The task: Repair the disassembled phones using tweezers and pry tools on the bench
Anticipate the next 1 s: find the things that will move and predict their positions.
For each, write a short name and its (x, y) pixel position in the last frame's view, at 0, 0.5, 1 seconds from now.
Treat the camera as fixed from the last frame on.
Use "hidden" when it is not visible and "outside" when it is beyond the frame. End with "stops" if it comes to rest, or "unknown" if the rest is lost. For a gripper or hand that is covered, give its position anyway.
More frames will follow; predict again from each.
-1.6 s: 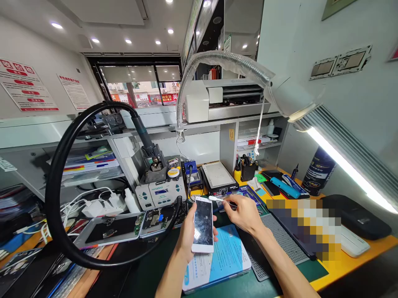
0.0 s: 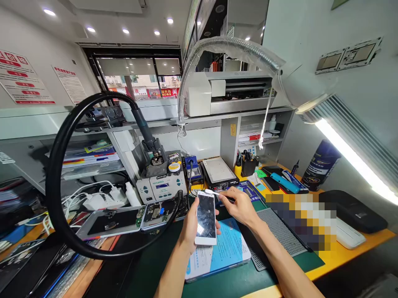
small white cleaning brush: (214, 193) (205, 196) (208, 196)

